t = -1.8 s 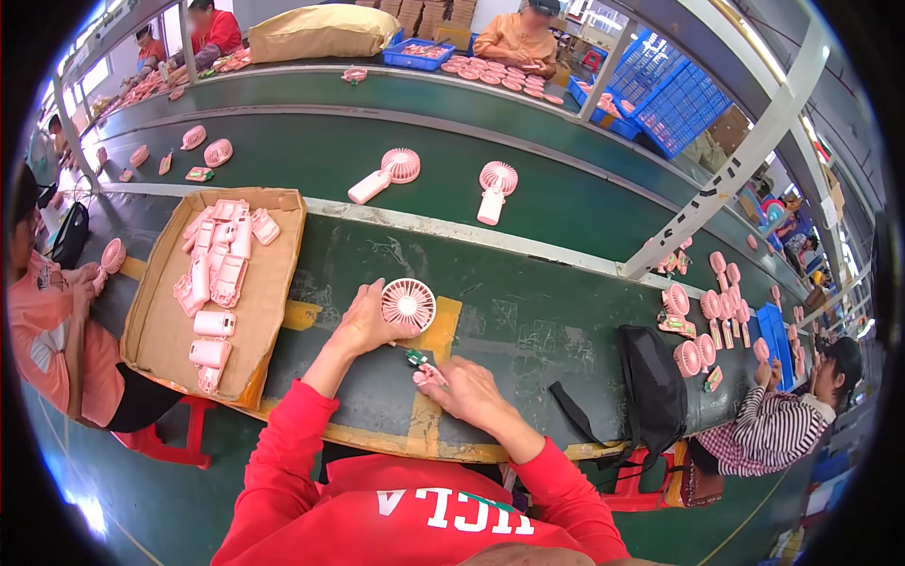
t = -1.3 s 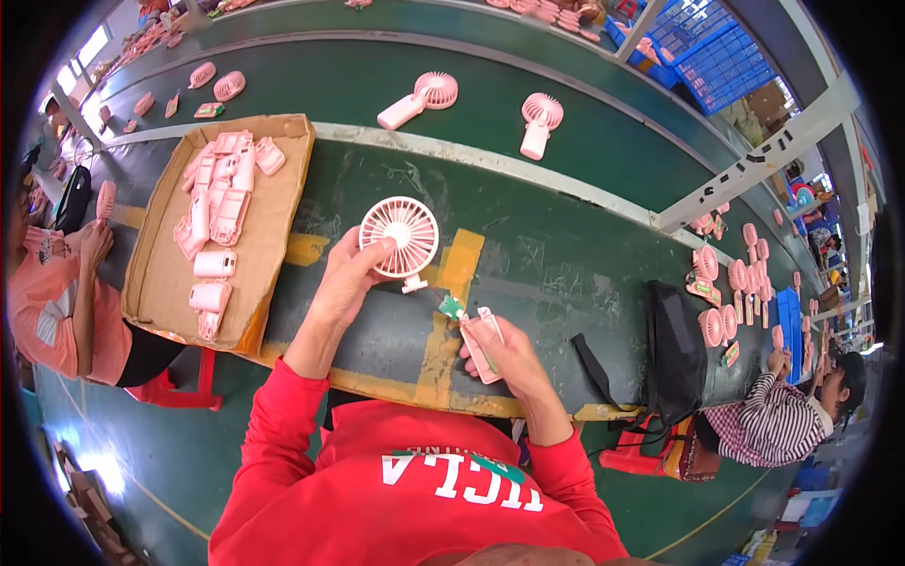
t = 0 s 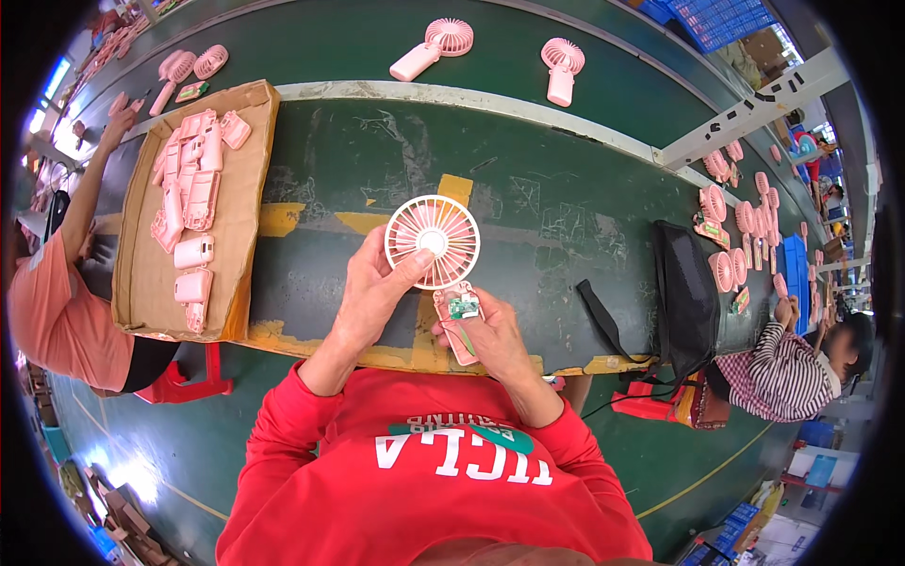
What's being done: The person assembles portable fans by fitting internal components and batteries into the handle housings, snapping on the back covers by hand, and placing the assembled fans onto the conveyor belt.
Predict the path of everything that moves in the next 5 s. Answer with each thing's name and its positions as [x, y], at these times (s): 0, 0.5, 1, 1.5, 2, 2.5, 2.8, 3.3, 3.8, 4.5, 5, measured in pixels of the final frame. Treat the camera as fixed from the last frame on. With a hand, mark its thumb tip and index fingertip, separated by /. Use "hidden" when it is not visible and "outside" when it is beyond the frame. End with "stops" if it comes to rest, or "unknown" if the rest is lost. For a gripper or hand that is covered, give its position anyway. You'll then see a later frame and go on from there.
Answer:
pink round fan head: [433, 242] [438, 231] stops
pink handle housing with battery: [460, 327] [462, 315] [457, 312] stops
left hand: [425, 251]/[414, 223] [444, 289]/[444, 276] [433, 292]/[429, 288] [428, 290]/[425, 287] [428, 284]/[425, 281] [430, 286]/[427, 282] [429, 285]/[428, 281] [435, 291]/[441, 278] [432, 298]/[452, 279] [423, 291]/[444, 272] [431, 310]/[447, 286]
right hand: [452, 311]/[440, 299] [457, 281]/[442, 291] [474, 265]/[444, 277] [467, 271]/[443, 276] [462, 276]/[441, 278] [462, 280]/[441, 281] [463, 281]/[442, 281] [448, 296]/[438, 278] stops

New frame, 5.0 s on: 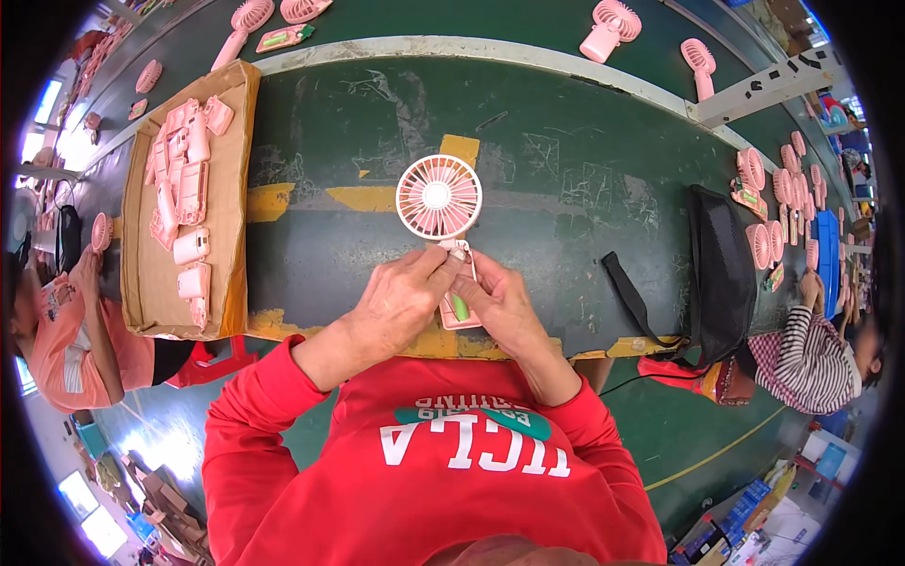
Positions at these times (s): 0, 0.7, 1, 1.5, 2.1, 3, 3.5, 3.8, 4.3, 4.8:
pink round fan head: [438, 197] [441, 193] [442, 192] [442, 191] [441, 192] [455, 196] [460, 191] [480, 194] [480, 193] [460, 187]
left hand: [438, 289]/[454, 262] [450, 269]/[451, 265] [452, 270]/[453, 265] [453, 273]/[453, 265] [454, 270]/[452, 244] [423, 279]/[433, 267] [450, 283]/[446, 276] [416, 299]/[419, 288] [212, 178]/[209, 190] [299, 199]/[308, 195]
right hand: [455, 276]/[446, 252] [455, 273]/[445, 252] [457, 273]/[449, 247] [460, 270]/[449, 248] [473, 257]/[454, 252] [464, 242]/[453, 248] [465, 242]/[456, 242] [481, 240]/[468, 243] [478, 242]/[466, 243] [461, 233]/[450, 236]

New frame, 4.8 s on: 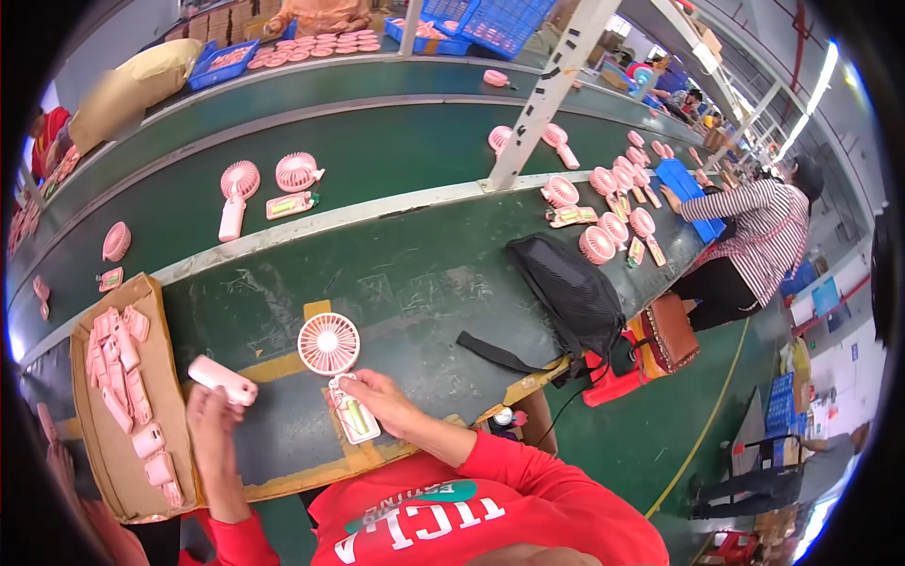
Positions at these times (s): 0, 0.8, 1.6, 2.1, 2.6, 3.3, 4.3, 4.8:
pink round fan head: [328, 342] [325, 343] [317, 344] [319, 340] [318, 343] [320, 342] [319, 299] [255, 165]
pink handle housing with battery: [353, 410] [347, 410] [343, 407] [349, 399] [348, 401] [337, 409] [312, 363] [256, 199]
pink handle back cover: [222, 379] [284, 394] [314, 407] [338, 400] [340, 402] [332, 408] [307, 361] [254, 197]
left hand: [218, 387]/[223, 383] [298, 432]/[276, 403] [349, 439]/[310, 410] [365, 437]/[322, 407] [367, 440]/[327, 410] [369, 426]/[348, 415] [332, 374]/[340, 384] [270, 210]/[254, 202]
right hand: [344, 376]/[338, 382] [354, 379]/[347, 380] [348, 380]/[340, 383] [360, 397]/[335, 383] [361, 411]/[334, 384] [358, 394]/[343, 378] [344, 353]/[330, 354] [333, 359]/[325, 359]

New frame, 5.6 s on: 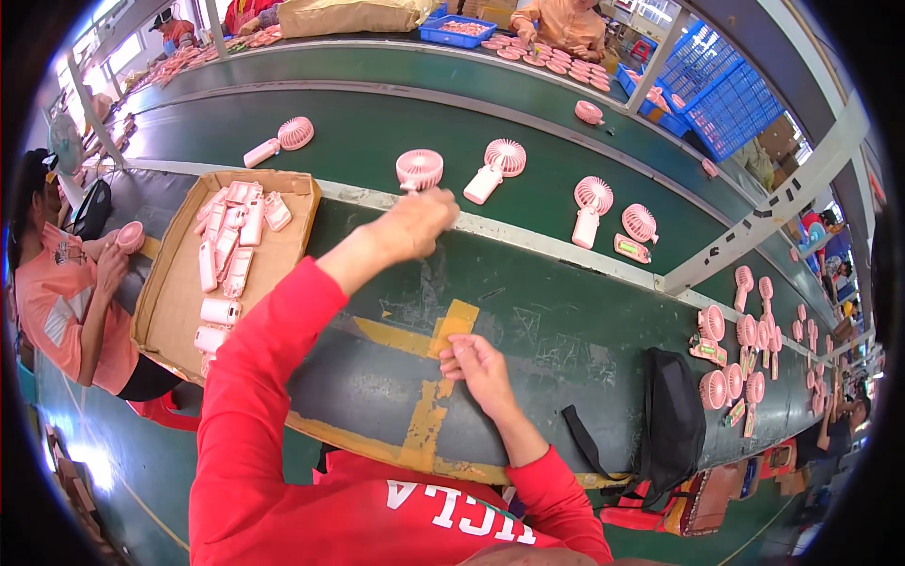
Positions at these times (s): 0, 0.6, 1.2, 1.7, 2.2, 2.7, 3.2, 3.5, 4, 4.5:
pink round fan head: [419, 168] [458, 374] [411, 379] [409, 404] [412, 404] [411, 393] [438, 369] [444, 362] [451, 365] [454, 363]
pink handle housing with battery: [409, 341] [454, 436] [461, 454] [435, 472] [431, 456] [428, 449] [445, 435] [450, 428] [454, 431] [459, 429]
left hand: [431, 227]/[443, 225] [460, 340]/[460, 280] [417, 348]/[408, 322] [416, 364]/[420, 343] [428, 382]/[415, 350] [420, 374]/[411, 349] [438, 413]/[441, 397] [427, 406]/[426, 399] stops
right hand: [459, 344]/[449, 339] [448, 409]/[432, 409] [467, 414]/[450, 425] [429, 460]/[422, 448] [435, 440]/[422, 426] [434, 429]/[426, 420] [449, 404]/[438, 409] [471, 395]/[444, 401] [467, 394]/[442, 398] [462, 403]/[443, 399]

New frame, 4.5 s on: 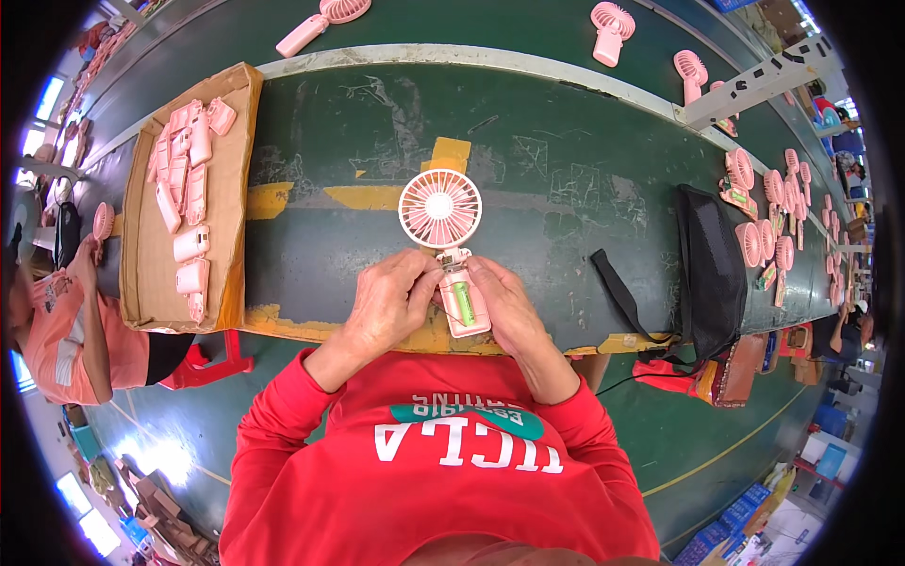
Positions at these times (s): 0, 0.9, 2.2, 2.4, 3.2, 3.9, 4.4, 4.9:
pink handle housing with battery: [464, 301] [461, 299] [462, 291] [461, 291] [459, 298] [457, 290] [457, 290] [450, 283]
left hand: [434, 272]/[432, 271] [429, 292]/[452, 261] [421, 291]/[441, 272] [430, 275]/[439, 255] [450, 280]/[455, 266] [426, 265]/[439, 247] [436, 287]/[440, 280] [434, 315]/[440, 296]
right hand: [471, 262]/[449, 262] [458, 280]/[445, 262] [463, 249]/[446, 253] [461, 250]/[446, 254] [451, 277]/[444, 256] [459, 249]/[444, 253] stops

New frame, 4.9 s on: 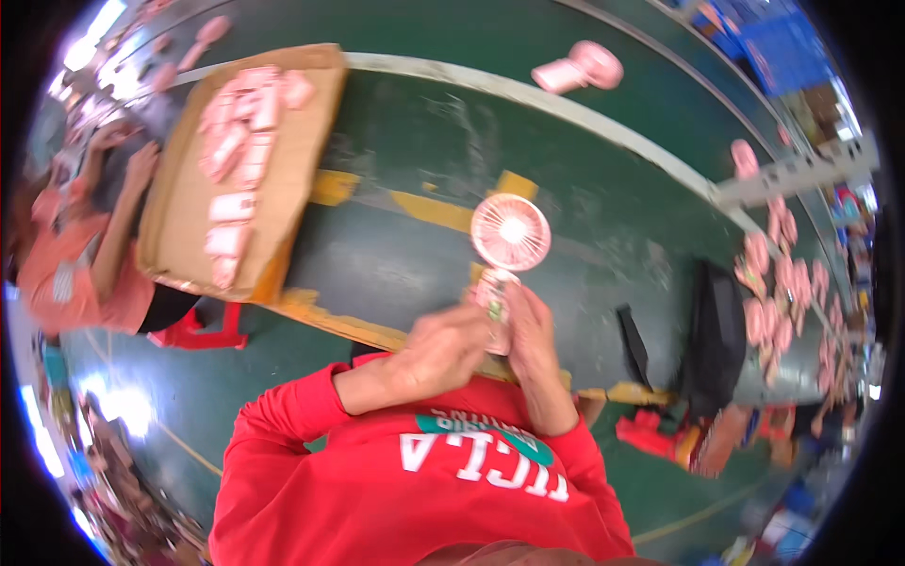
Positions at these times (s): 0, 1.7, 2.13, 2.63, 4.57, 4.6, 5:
pink round fan head: [511, 232] [516, 232] [512, 230] [513, 234] [575, 264] stops
pink handle housing with battery: [495, 311] [495, 311] [502, 316] [501, 316] [520, 330] stops
pink handle back cover: hidden [428, 268] [496, 314] [489, 309] [516, 325] stops
left hand: [480, 336]/[491, 320] [404, 288]/[406, 254] [495, 347]/[481, 289] [494, 342]/[477, 284] [513, 348]/[500, 298] [514, 352]/[502, 297] [518, 356]/[505, 324]
right hand: [512, 285]/[491, 280] [514, 282]/[491, 279] [512, 285]/[492, 280] [512, 289]/[491, 275] [528, 325]/[523, 286] [528, 327]/[524, 288] [530, 323]/[530, 292]

